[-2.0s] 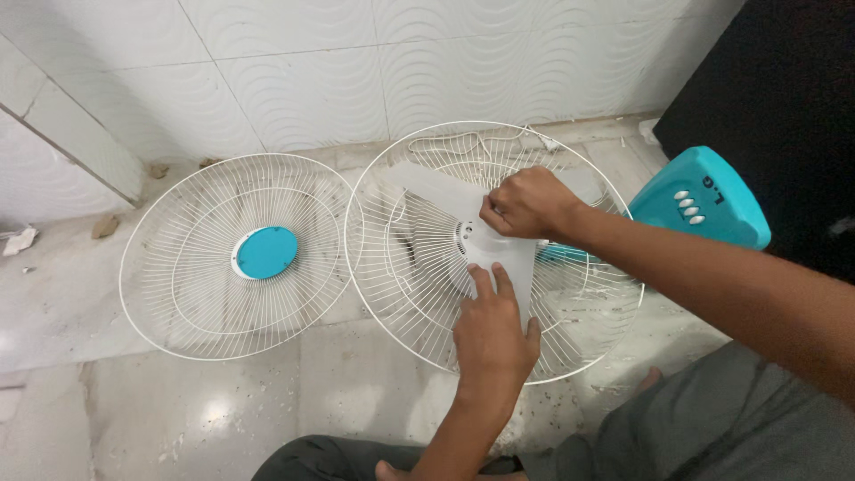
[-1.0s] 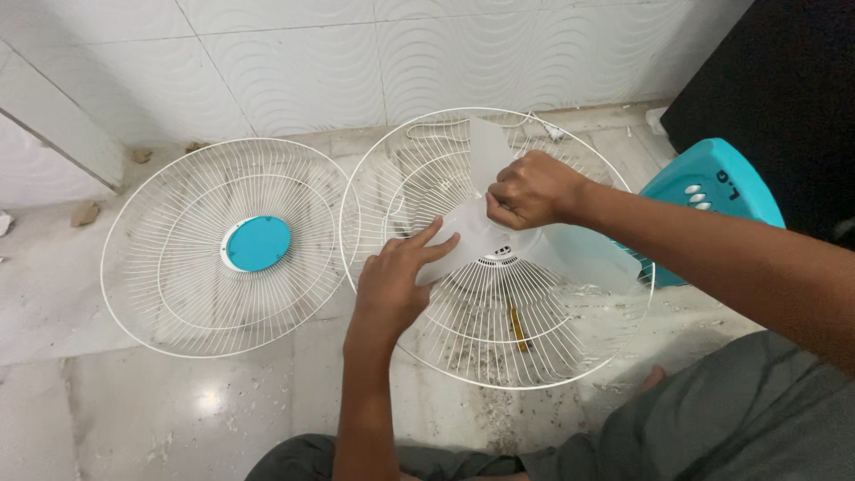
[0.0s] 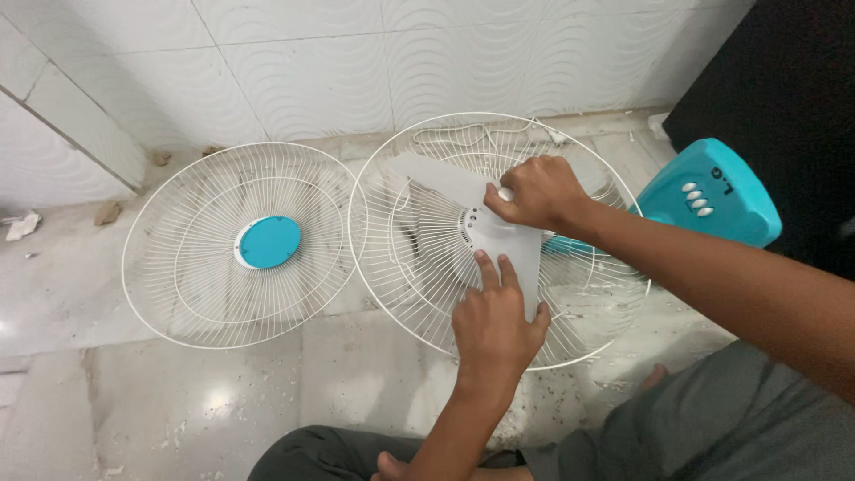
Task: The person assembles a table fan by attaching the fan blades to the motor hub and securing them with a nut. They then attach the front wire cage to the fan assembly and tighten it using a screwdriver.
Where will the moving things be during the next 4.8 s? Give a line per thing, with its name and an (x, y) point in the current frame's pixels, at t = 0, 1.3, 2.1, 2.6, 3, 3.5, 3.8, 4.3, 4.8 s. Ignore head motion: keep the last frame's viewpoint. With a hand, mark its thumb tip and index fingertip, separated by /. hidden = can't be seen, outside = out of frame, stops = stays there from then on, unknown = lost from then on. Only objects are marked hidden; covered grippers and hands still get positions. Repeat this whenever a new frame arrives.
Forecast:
teal table fan with rear wire cage: (564, 246) (564, 246) (564, 246) (564, 246) (564, 246) (564, 246) (564, 246) (508, 249) (514, 249)
translucent three-blade fan rotor: (505, 227) (487, 227) (410, 221) stops
white blade nut: (504, 194) (497, 196) (408, 202) stops
left hand: (542, 308)/(498, 255) (455, 304)/(460, 248) (328, 296)/(287, 268) (333, 293)/(283, 263) (330, 299)/(287, 264) (323, 303)/(282, 268) (321, 301)/(279, 273) (329, 301)/(289, 271) (300, 304)/(282, 280)
right hand: (492, 192)/(518, 199) (478, 193)/(515, 203) (522, 243)/(533, 272) (512, 243)/(530, 220) (509, 248)/(533, 218) (488, 249)/(513, 202) (530, 231)/(531, 231) (577, 236)/(573, 247) (578, 241)/(574, 252)

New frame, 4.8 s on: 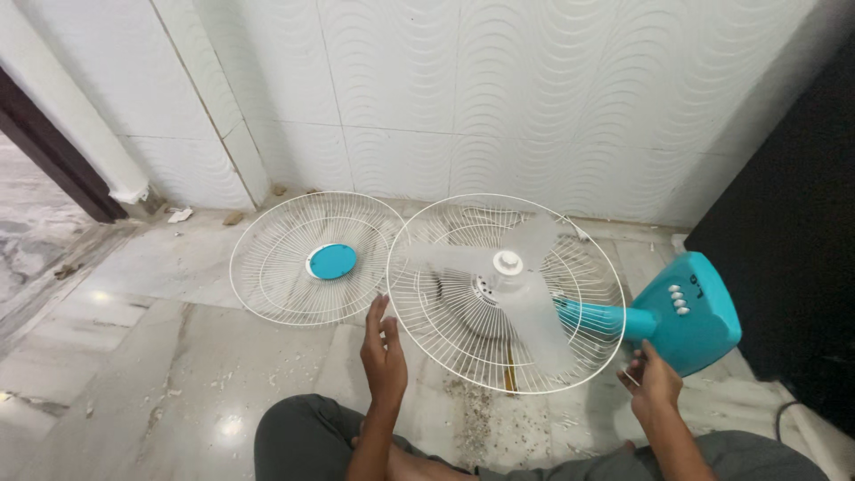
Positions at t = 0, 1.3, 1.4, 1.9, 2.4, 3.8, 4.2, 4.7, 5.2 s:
teal table fan with rear wire cage: (581, 315) (658, 323) (657, 320) (626, 319) (600, 298) (635, 303) (630, 310) stops
white front wire cage: (321, 259) (321, 259) (321, 259) (321, 259) (321, 259) (321, 259) (321, 259) (312, 275) (332, 260)
round teal centre cap: (333, 262) (333, 262) (333, 262) (333, 262) (333, 262) (333, 262) (333, 262) (322, 277) (341, 263)
left hand: (389, 318)/(380, 296) (386, 314)/(394, 324) (410, 316)/(416, 328) (416, 316)/(434, 316) (420, 318)/(403, 307) (443, 290)/(431, 279) (350, 350)/(340, 329) (340, 344)/(353, 330) (357, 354)/(367, 343)
right hand: (644, 342)/(639, 352) (700, 359)/(659, 349) (674, 356)/(664, 341) (625, 347)/(646, 310) (592, 343)/(613, 311) (631, 342)/(674, 309) (563, 384)/(578, 363) (526, 409)/(536, 387) (510, 405)/(519, 389)

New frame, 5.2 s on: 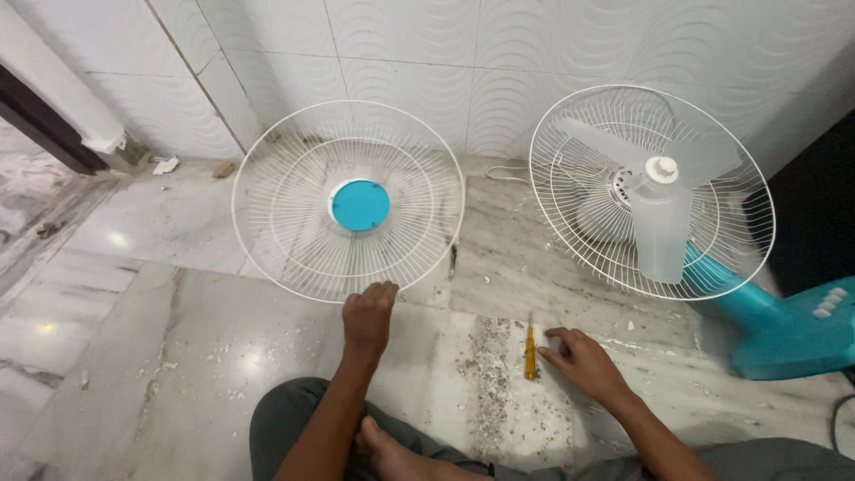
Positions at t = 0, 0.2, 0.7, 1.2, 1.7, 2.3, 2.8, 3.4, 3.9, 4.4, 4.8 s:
white front wire cage: (351, 203) (404, 226) (451, 263) (476, 287) (509, 300) (509, 291) (484, 300) (476, 303) (488, 306) stops
round teal centre cap: (361, 206) (408, 229) (452, 265) (476, 286) (510, 297) (533, 284) (626, 347) (643, 329) (541, 299) stops
yellow screwdriver: (529, 350) (529, 350) (538, 333) (610, 353) (618, 327) (573, 276) (685, 359) (695, 364) (648, 343) (605, 342) (606, 336)
left hand: (382, 301)/(391, 290) (403, 330)/(415, 318) (424, 362)/(437, 348) (468, 354)/(449, 325) (409, 289)/(397, 294) (403, 278)/(410, 282) (370, 291)/(385, 300) (362, 295)/(377, 303) (372, 298)/(387, 306) (376, 295)/(391, 304) (378, 294)/(392, 302)
right hand: (540, 353)/(549, 336) (536, 348)/(545, 335) (536, 347)/(552, 345) (611, 356)/(610, 361) (595, 328)/(599, 324) (561, 284)/(570, 285) (654, 352)/(647, 355) (651, 357)/(648, 360) (622, 342)/(609, 348) (629, 318)/(568, 327) (633, 317)/(578, 321)

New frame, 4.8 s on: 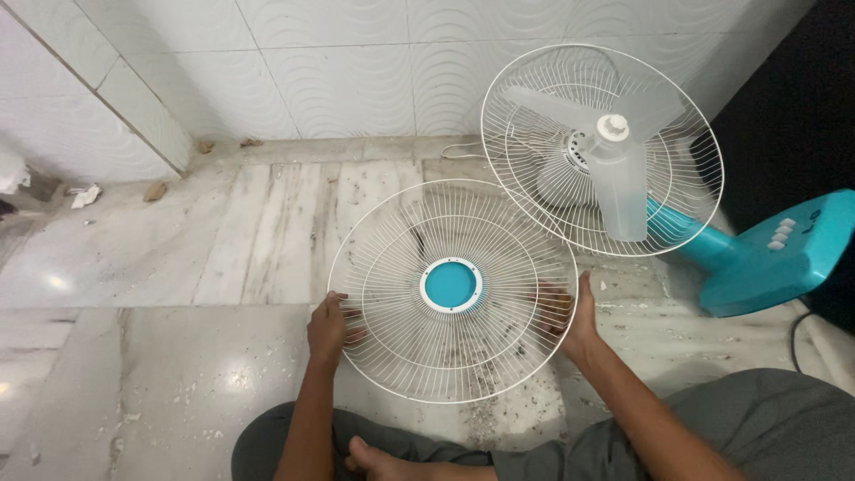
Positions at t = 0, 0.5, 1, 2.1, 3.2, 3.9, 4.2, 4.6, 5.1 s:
white front wire cage: (452, 287) (454, 284) (454, 286) (444, 289) (452, 288) (449, 313) stops
round teal centre cap: (453, 285) (453, 285) (432, 284) (433, 288) (449, 286) (448, 310) stops
yellow screwdriver: (561, 302) (589, 292) (466, 281) (460, 288) (471, 282) (574, 337) (586, 355) (581, 357) (551, 327)
small metal screws: hidden hidden hidden hidden hidden (329, 266) (329, 266) (358, 278) (396, 293)
left hand: (330, 293)/(347, 298) (339, 286)/(353, 287) (339, 283)/(353, 282) (338, 281)/(352, 280) (342, 272)/(349, 289) (340, 277)/(328, 269) (337, 275)/(324, 266) (331, 275)/(326, 276) (310, 266)/(306, 267)
right hand: (590, 273)/(539, 285) (572, 286)/(580, 305) (462, 291)/(466, 278) (467, 303)/(459, 287) (475, 303)/(466, 283) (545, 339)/(547, 326) (554, 352)/(557, 340) (549, 354)/(552, 343) (525, 323)/(528, 318)

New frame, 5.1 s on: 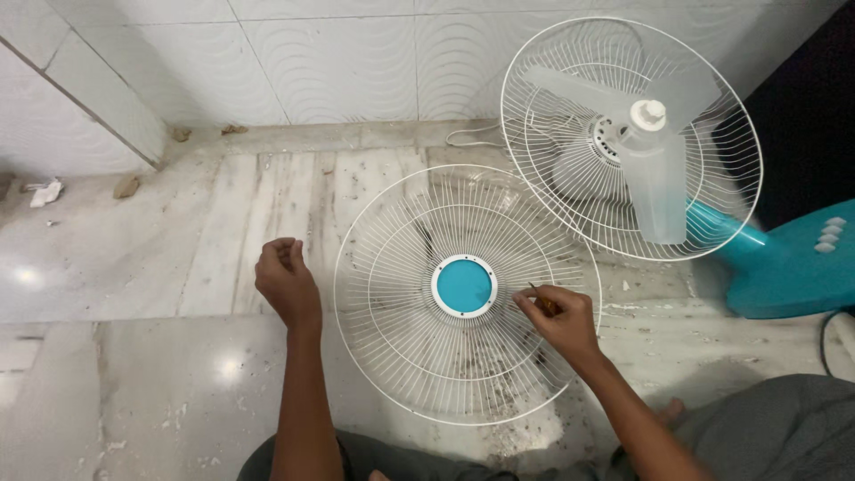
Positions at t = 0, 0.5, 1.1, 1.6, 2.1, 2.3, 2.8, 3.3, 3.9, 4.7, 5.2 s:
yellow screwdriver: (544, 303) (499, 309) (497, 316) (505, 287) (499, 280) (498, 277) (500, 275) (502, 277) (498, 280) (497, 281) (528, 274)
small metal screws: (387, 271) (429, 287) (462, 303) (429, 294) (428, 294) (428, 295) (430, 295) (429, 294) (431, 294) hidden hidden
left hand: (297, 242)/(292, 244) (430, 289)/(428, 282) (457, 304)/(459, 298) (442, 294)/(439, 281) (443, 295)/(439, 281) (444, 295)/(440, 281) (445, 296)/(440, 281) (446, 294)/(442, 280) (446, 295)/(443, 284) (448, 303)/(444, 298) (448, 306)/(448, 296)
right hand: (518, 300)/(521, 294) (469, 305)/(467, 288) (466, 311)/(467, 298) (492, 287)/(495, 279) (489, 287)/(493, 278) (489, 287)/(492, 278) (487, 287)/(487, 276) (490, 289)/(488, 276) (489, 289)/(489, 280) (487, 284)/(491, 279) (504, 277)/(507, 267)

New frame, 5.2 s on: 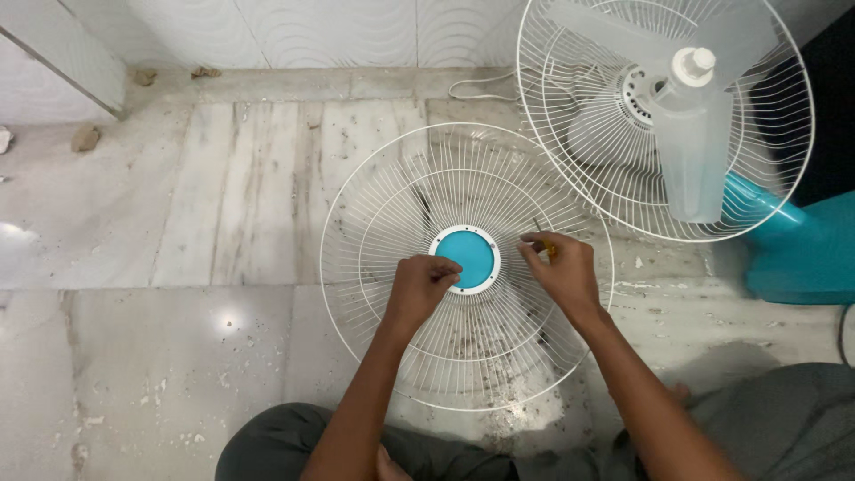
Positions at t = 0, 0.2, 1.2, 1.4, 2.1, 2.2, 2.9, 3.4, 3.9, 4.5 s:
yellow screwdriver: (548, 244) (545, 257) (544, 270) (539, 265) (536, 266) (535, 268) (535, 265) (530, 258) (528, 258) (517, 267)
left hand: (459, 277)/(460, 266) (458, 280)/(460, 266) (462, 280)/(467, 263) (464, 278)/(469, 260) (465, 262)/(464, 250) (471, 262)/(470, 251) (475, 260)/(472, 252) (459, 266)/(455, 258) (463, 267)/(460, 263) (465, 266)/(465, 260)
right hand: (521, 247)/(525, 235) (521, 258)/(524, 249) (516, 269)/(521, 263) (516, 272)/(523, 264) (517, 277)/(523, 267) (516, 277)/(521, 270) (517, 273)/(523, 266) (516, 267)/(517, 260) (514, 267)/(516, 261) (516, 277)/(522, 262)

